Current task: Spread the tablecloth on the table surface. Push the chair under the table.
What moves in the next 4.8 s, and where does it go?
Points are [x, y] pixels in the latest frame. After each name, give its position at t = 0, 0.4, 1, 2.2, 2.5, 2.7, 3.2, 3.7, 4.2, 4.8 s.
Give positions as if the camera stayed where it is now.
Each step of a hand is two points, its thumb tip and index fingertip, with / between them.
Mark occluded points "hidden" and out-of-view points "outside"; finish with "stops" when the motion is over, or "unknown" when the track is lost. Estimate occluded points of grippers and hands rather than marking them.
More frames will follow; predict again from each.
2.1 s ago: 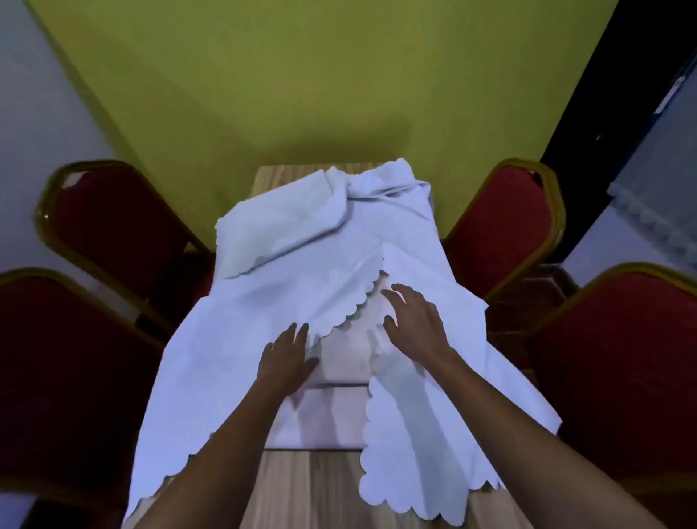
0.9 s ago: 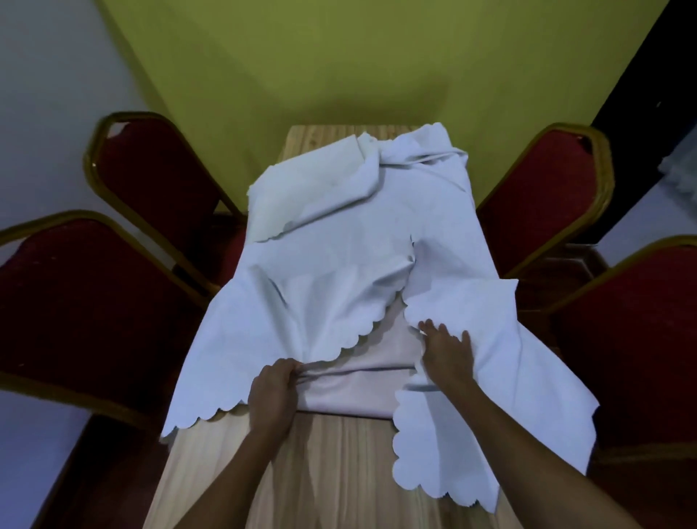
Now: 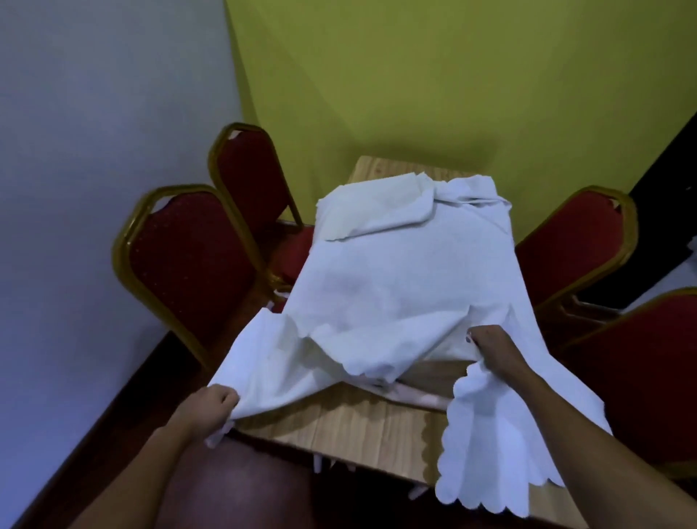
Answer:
white scalloped tablecloth: [403, 278] [407, 295] [409, 312] [408, 302] [406, 297] [403, 299] [406, 304] [401, 302] [397, 301] [514, 244]
left hand: [234, 392]/[217, 410] [210, 422]/[199, 425] [387, 382]/[381, 360] [361, 409]/[341, 367] [365, 395]/[342, 354] [364, 393]/[339, 358] [318, 383]/[287, 350] [353, 404]/[331, 366] [403, 428]/[383, 383] outside/[669, 314]
right hand: [473, 332]/[473, 345] [470, 375]/[489, 378] [531, 519]/[545, 521] [455, 433]/[473, 401] [454, 418]/[474, 389] [462, 401]/[474, 385] [423, 418]/[432, 382] [422, 428]/[437, 391] [477, 445]/[474, 404] outside

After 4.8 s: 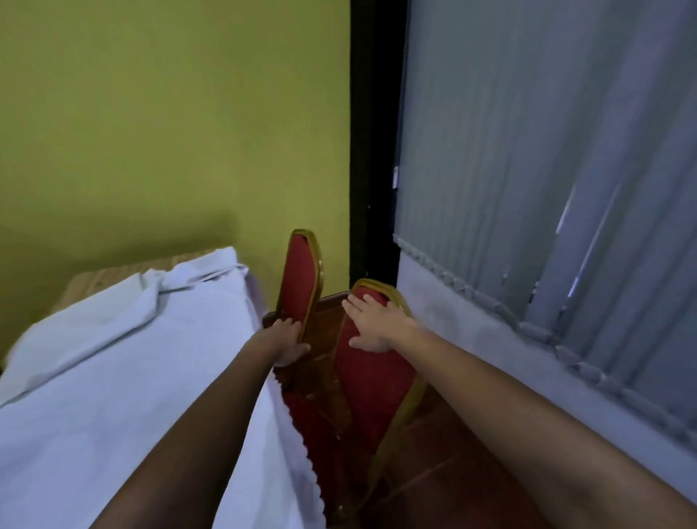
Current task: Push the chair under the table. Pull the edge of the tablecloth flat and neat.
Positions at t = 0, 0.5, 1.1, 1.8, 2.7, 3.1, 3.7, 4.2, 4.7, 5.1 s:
white scalloped tablecloth: [120, 404] [120, 404] [120, 404] [120, 404] [120, 404] [120, 404] [120, 404] [198, 276] [173, 294] [168, 288]
left hand: [309, 345]/[296, 324] [412, 263]/[400, 245] [441, 254]/[429, 246] [368, 216]/[355, 206] [276, 212]/[263, 212] [263, 223]/[252, 228] [203, 239]/[187, 242] [182, 263]/[172, 276] [185, 283]/[173, 298] [187, 284]/[175, 299]
right hand: [349, 337]/[344, 296] [453, 276]/[455, 239] [463, 255]/[463, 234] [390, 216]/[382, 203] [290, 198]/[279, 189] [270, 207]/[254, 202] [215, 221]/[195, 218] [175, 244]/[162, 251] [133, 274]/[124, 281] [145, 289]/[147, 289]

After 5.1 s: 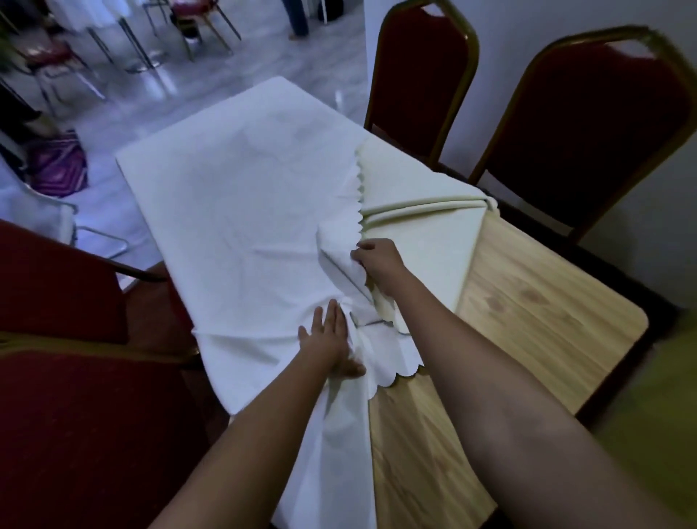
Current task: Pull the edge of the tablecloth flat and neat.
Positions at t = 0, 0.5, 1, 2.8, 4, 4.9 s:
white scalloped tablecloth: [283, 240] [311, 233] [329, 259] [276, 279] [255, 332] [258, 315]
left hand: [363, 367]/[337, 306] [407, 315]/[354, 287] [466, 371]/[449, 399] [407, 487]/[423, 436] outside/[426, 511] outside/[420, 473]
right hand: [355, 257]/[354, 261] [656, 271]/[652, 271] [677, 401]/[635, 391] outside outside outside

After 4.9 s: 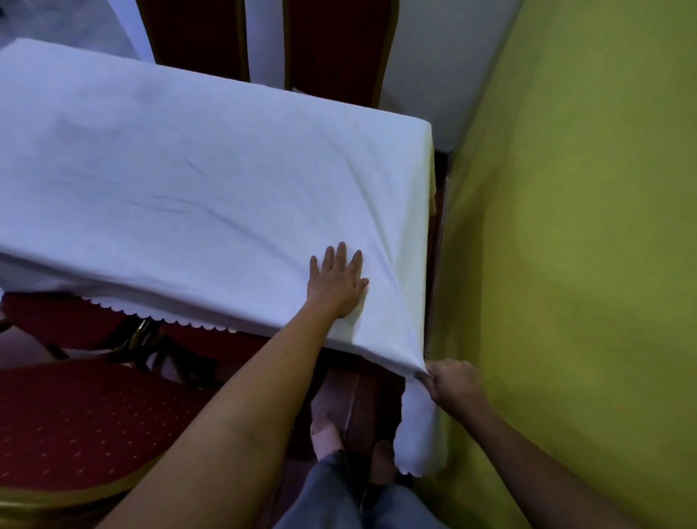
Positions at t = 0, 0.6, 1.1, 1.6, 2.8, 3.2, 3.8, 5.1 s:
white scalloped tablecloth: [185, 191] [186, 195] [186, 217] [203, 221] [183, 207] [187, 187] [184, 184] [185, 176]
left hand: [363, 276]/[355, 249] [361, 257]/[346, 229] [384, 196]/[372, 175] [406, 143]/[395, 126] [362, 240]/[357, 215] [357, 297]/[350, 264] [364, 328]/[351, 295] [334, 359]/[325, 321]
right hand: [419, 386]/[434, 390] [382, 263]/[386, 259] [402, 176]/[410, 185] [423, 151]/[416, 138] [392, 222]/[405, 222] [362, 343]/[383, 308] [402, 371]/[410, 374] [383, 369]/[381, 321]

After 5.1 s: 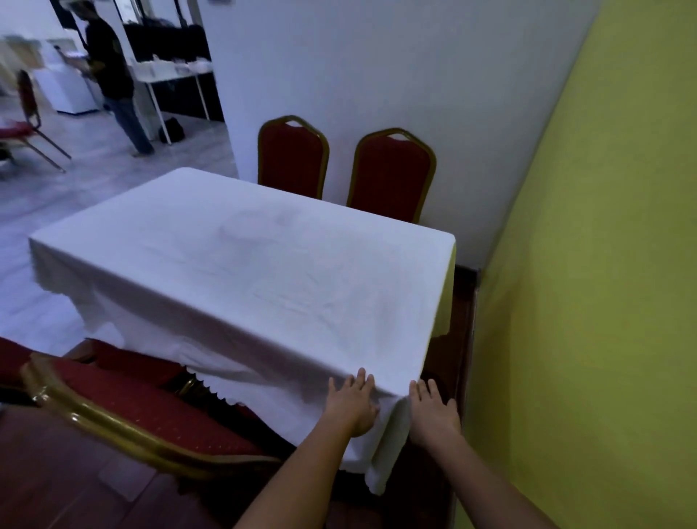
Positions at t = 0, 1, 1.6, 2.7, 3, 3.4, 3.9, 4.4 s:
white scalloped tablecloth: [261, 262] [261, 262] [261, 262] [263, 262] [280, 265] [280, 268] [267, 280] [276, 286]
left hand: [376, 402]/[369, 370] [56, 301]/[54, 277] outside outside [16, 236]/[38, 224] [36, 239]/[43, 242] [28, 229]/[33, 231] [84, 199]/[106, 197]
right hand: [418, 421]/[418, 377] [133, 294]/[144, 278] [37, 270]/[50, 249] [36, 257]/[63, 243] [18, 228]/[70, 230] [34, 231]/[70, 232] [36, 219]/[65, 230] [85, 216]/[107, 212]

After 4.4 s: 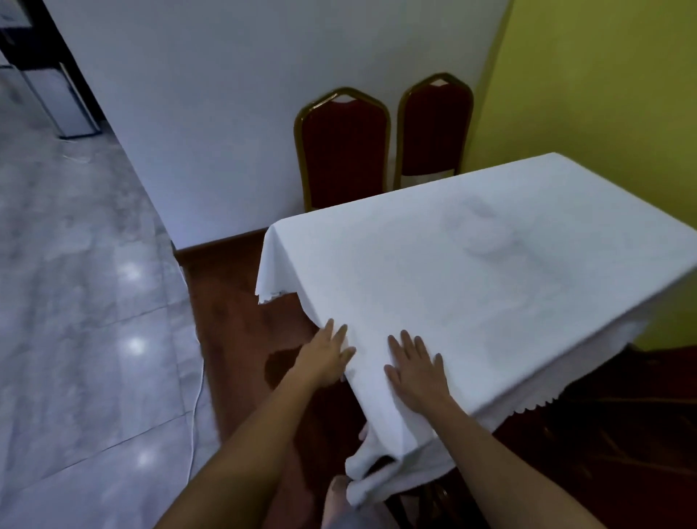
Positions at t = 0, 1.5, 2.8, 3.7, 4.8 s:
white scalloped tablecloth: [468, 278] [434, 235] [469, 243] [503, 229] [522, 227]
left hand: [352, 346]/[342, 322] [266, 230]/[262, 238] [459, 326]/[470, 323] [429, 188]/[423, 183] [480, 186]/[478, 176]
right hand: [389, 363]/[392, 333] [319, 263]/[335, 247] [532, 357]/[560, 378] [455, 213]/[465, 206] [487, 213]/[500, 207]

